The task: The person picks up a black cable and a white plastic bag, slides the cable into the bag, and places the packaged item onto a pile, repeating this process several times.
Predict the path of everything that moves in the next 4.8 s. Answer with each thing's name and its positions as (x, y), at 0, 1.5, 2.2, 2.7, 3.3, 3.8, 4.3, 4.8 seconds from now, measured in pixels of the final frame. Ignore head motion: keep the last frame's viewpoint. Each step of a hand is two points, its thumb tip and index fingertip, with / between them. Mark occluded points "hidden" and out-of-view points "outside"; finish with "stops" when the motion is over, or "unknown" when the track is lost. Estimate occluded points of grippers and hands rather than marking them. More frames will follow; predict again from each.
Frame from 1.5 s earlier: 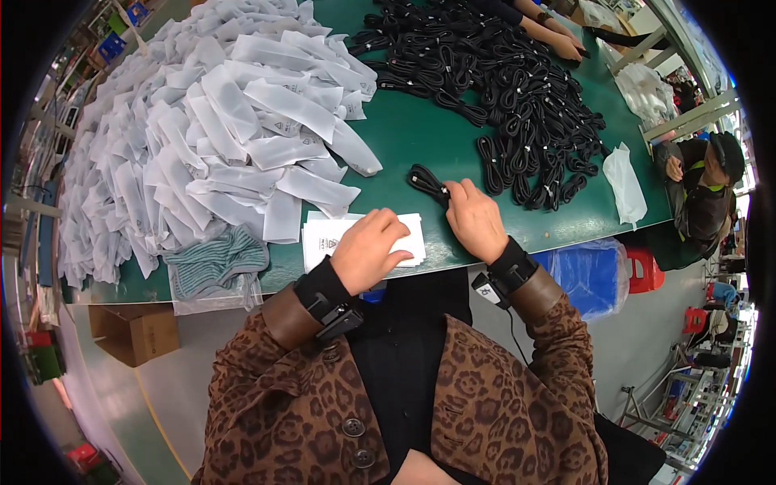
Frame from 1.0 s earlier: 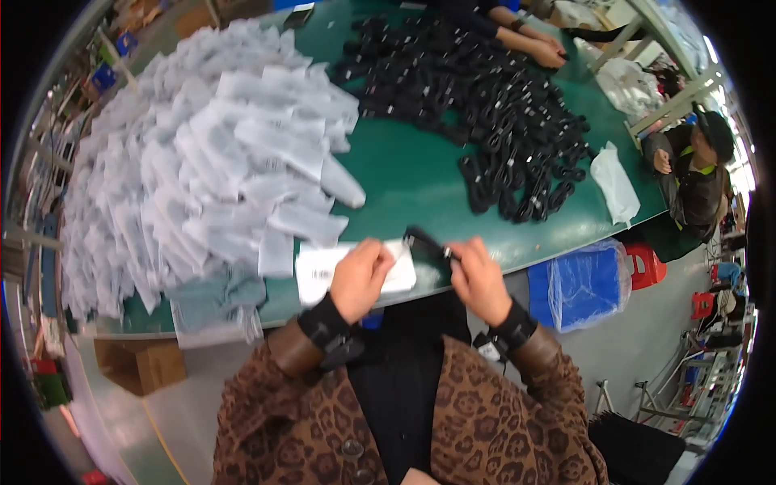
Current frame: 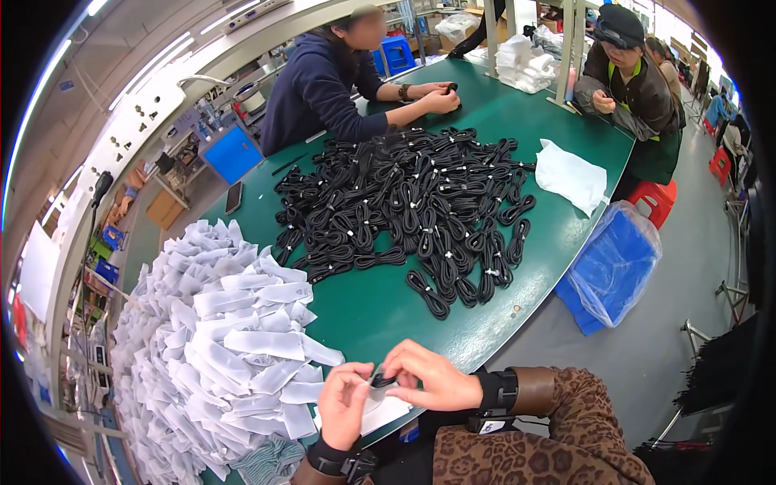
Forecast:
white plastic bag: (370, 403) (264, 346) (264, 346) hidden hidden hidden hidden hidden
coiled black cable: (427, 295) (415, 369) (406, 391) hidden hidden hidden hidden hidden
white plastic bag: (386, 416) (365, 408) (386, 399) (238, 309) (234, 289) (234, 289) hidden hidden
pile of white bagged cables: (212, 346) (212, 346) (212, 346) (212, 346) (198, 360) stops
pile of black coiled cables: (406, 206) (406, 206) (406, 206) (406, 206) (397, 192) (397, 198) (398, 213) (395, 217)
left hand: (372, 386)/(366, 384) (388, 393)/(384, 393) (387, 394)/(381, 391) (217, 336)/(215, 326) (300, 345)/(302, 322) (290, 332)/(292, 315) (335, 349)/(324, 313) (310, 330)/(303, 298)
right hand: (394, 396)/(384, 373) (432, 367)/(424, 359) (420, 390)/(402, 383) (377, 352)/(356, 330) (321, 276)/(289, 246) (317, 258)/(302, 237) (348, 323)/(329, 288) (378, 307)/(367, 285)

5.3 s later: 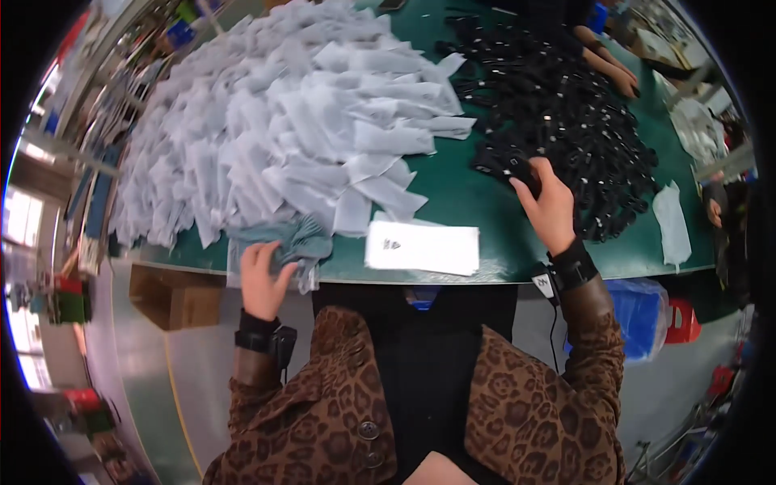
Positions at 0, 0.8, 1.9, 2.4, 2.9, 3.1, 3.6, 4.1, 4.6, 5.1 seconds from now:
coiled black cable: (521, 173) (495, 232) (479, 272) (488, 232) hidden hidden hidden hidden hidden hidden
white plastic bag: (422, 247) (422, 247) (428, 249) (441, 237) (438, 203) (352, 86) stops
coiled black cable: hidden (501, 173) (501, 173) (501, 173) (501, 173) (496, 173) (494, 208) (499, 252) (484, 262) (483, 253)
white plastic bag: hidden hidden hidden (434, 261) (434, 261) (434, 261) (418, 247) (421, 245) (421, 246) (434, 238)
left hand: (285, 264)/(277, 249) (416, 264)/(416, 250) (460, 259)/(461, 256) (454, 218)/(447, 216) (419, 156)/(428, 159) (304, 90)/(300, 82) (456, 255)/(453, 250) (453, 248)/(449, 246) (449, 246)/(447, 242) (459, 248)/(457, 244)
right hand: (515, 180)/(525, 164) (496, 244)/(500, 221) (487, 272)/(484, 250) (482, 239)/(493, 220) (472, 214)/(471, 194) (506, 186)/(512, 169) (503, 232)/(509, 214) (512, 272)/(512, 248) (500, 280)/(498, 256) (493, 259)/(492, 243)

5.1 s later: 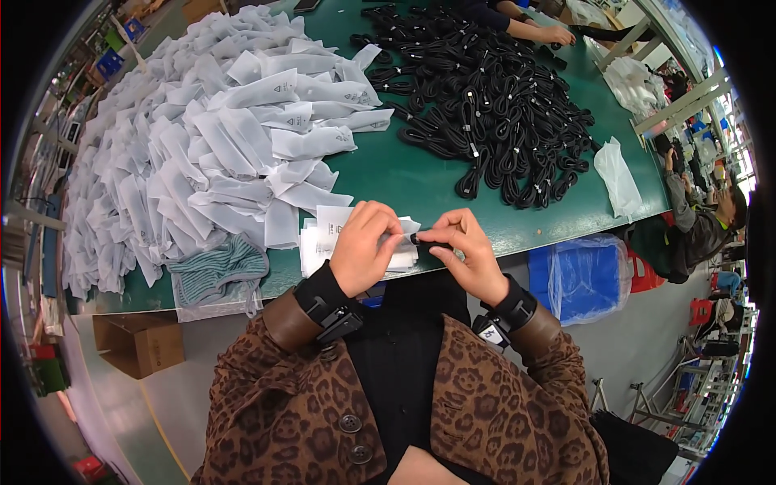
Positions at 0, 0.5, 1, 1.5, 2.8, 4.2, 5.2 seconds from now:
white plastic bag: (366, 234) (379, 230) (291, 108) (291, 108) (291, 108) hidden hidden
coiled black cable: (469, 178) (469, 178) (478, 181) (434, 238) (424, 191) hidden hidden
white plastic bag: hidden (387, 254) (387, 254) (355, 245) (385, 220) (388, 226) hidden
white plastic bag: hidden hidden hidden hidden (373, 253) (373, 253) (356, 247)
left hand: (395, 239)/(393, 235) (380, 195)/(380, 194) (386, 241)/(387, 230) (391, 243)/(387, 239) (382, 189)/(382, 191) (378, 174)/(395, 179) (402, 248)/(396, 240)
right hand: (433, 243)/(428, 227) (417, 223)/(414, 200) (475, 195)/(485, 186) (447, 256)/(446, 233) (421, 193)/(442, 178) (406, 203)/(400, 188) (454, 223)/(453, 207)

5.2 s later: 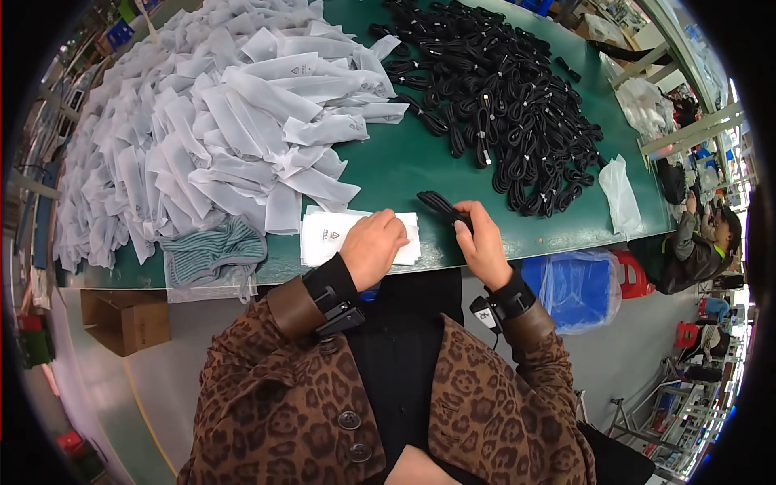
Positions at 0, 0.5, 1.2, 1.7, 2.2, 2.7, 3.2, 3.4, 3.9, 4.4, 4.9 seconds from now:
coiled black cable: (444, 210) (437, 240) (436, 229) hidden hidden hidden hidden hidden hidden hidden hidden
white plastic bag: (358, 238) (359, 238) (390, 233) (391, 199) (321, 113) (321, 113) (321, 113) (321, 113) (321, 113) hidden hidden
coiled black cable: (429, 119) (429, 119) (429, 119) (429, 119) (421, 134) (438, 202) (430, 247) (437, 256) (421, 225) hidden hidden
white plastic bag: hidden hidden hidden (381, 236) (381, 236) (360, 234) (359, 236) (361, 231) (396, 223) (292, 66) hidden
pile of white bagged cables: (218, 127) (218, 127) (218, 127) (218, 127) (218, 127) (218, 127) (218, 127) (218, 127) (218, 127) (218, 127) (201, 115)
left hand: (404, 243)/(399, 235) (398, 234)/(394, 229) (398, 216)/(395, 212) (368, 159)/(373, 159) (362, 216)/(370, 199) (402, 247)/(398, 238) (393, 233)/(390, 228) (402, 243)/(400, 238) (398, 218)/(395, 212) (276, 49)/(278, 55) (284, 173)/(305, 117)
right hand: (458, 223)/(458, 207) (460, 247)/(453, 233) (429, 248)/(424, 229) (416, 192)/(418, 168) (427, 151)/(428, 142) (450, 220)/(458, 208) (457, 266)/(457, 253) (449, 268)/(450, 250) (428, 241)/(425, 216) (459, 185)/(463, 163) (381, 188)/(372, 119)

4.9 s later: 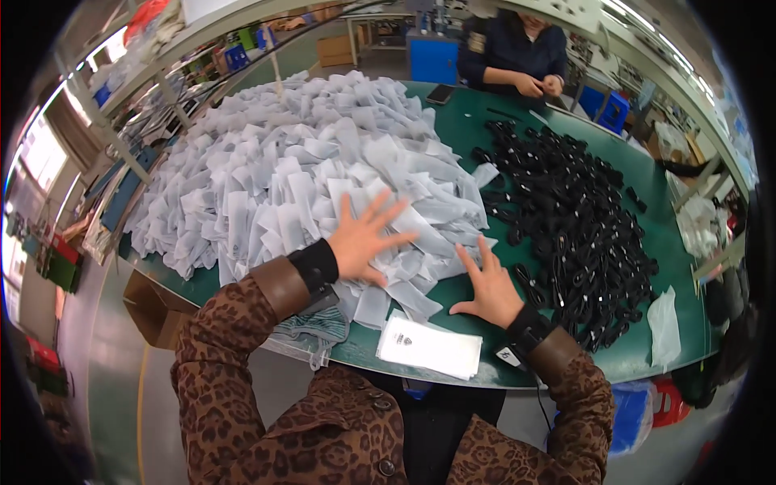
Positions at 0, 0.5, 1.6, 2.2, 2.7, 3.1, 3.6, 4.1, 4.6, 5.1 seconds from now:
pile of white bagged cables: (309, 188) (293, 177) (329, 175) (322, 179) (332, 189) (319, 184) (317, 181) (325, 179) (318, 180) (312, 181)
left hand: (378, 274)/(409, 232) (355, 262)/(381, 233) (295, 226)/(312, 188) (284, 215)/(300, 187) (442, 271)/(473, 241) (435, 254)/(447, 231) (436, 241)/(447, 214) (443, 245)/(445, 218) (446, 243)/(448, 216) (450, 246)/(454, 218)
right hand: (455, 307)/(462, 248) (404, 277)/(399, 215) (405, 259)/(398, 210) (386, 219)/(372, 197) (486, 255)/(480, 224) (506, 247)/(499, 225) (490, 228)/(490, 217) (476, 192)/(472, 172) (483, 187)/(486, 176) (461, 150)/(473, 147)

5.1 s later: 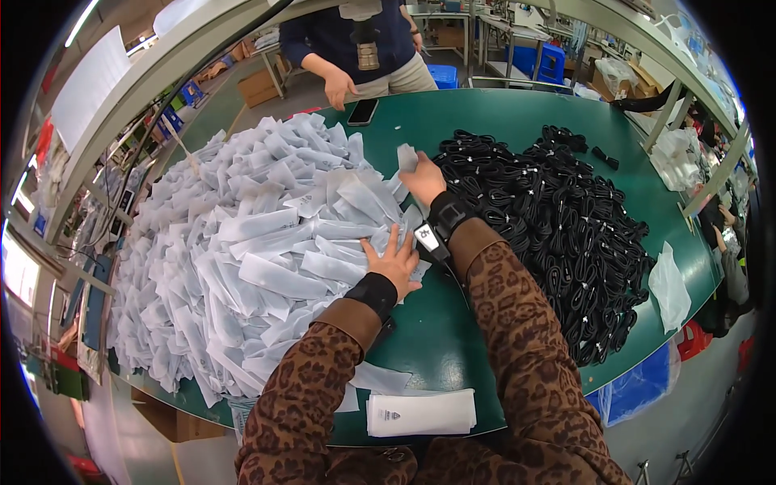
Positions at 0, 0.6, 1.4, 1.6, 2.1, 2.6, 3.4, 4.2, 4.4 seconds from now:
coiled black cable: hidden hidden hidden hidden (455, 287) (464, 305) (540, 473) (530, 399) (515, 366)
pile of white bagged cables: (255, 255) (257, 251) (260, 253) (249, 273) stops
pile of black coiled cables: (546, 230) (546, 230) (547, 232) (543, 238) (541, 258) stops
left hand: (418, 285)/(414, 252) (418, 288)/(404, 263) (416, 281)/(414, 245) (402, 318)/(407, 276) (349, 348)/(356, 336) (306, 351)/(308, 326) (323, 347)/(334, 318) (293, 405)/(286, 394) (296, 412)/(287, 406)
right hand: (399, 173)/(412, 163) (375, 176)/(394, 178) (440, 239)/(440, 228) (447, 256)/(449, 244) (470, 289)/(465, 280) (479, 308)/(465, 294) outside/(522, 470) (519, 418)/(511, 399) (509, 381)/(508, 357)

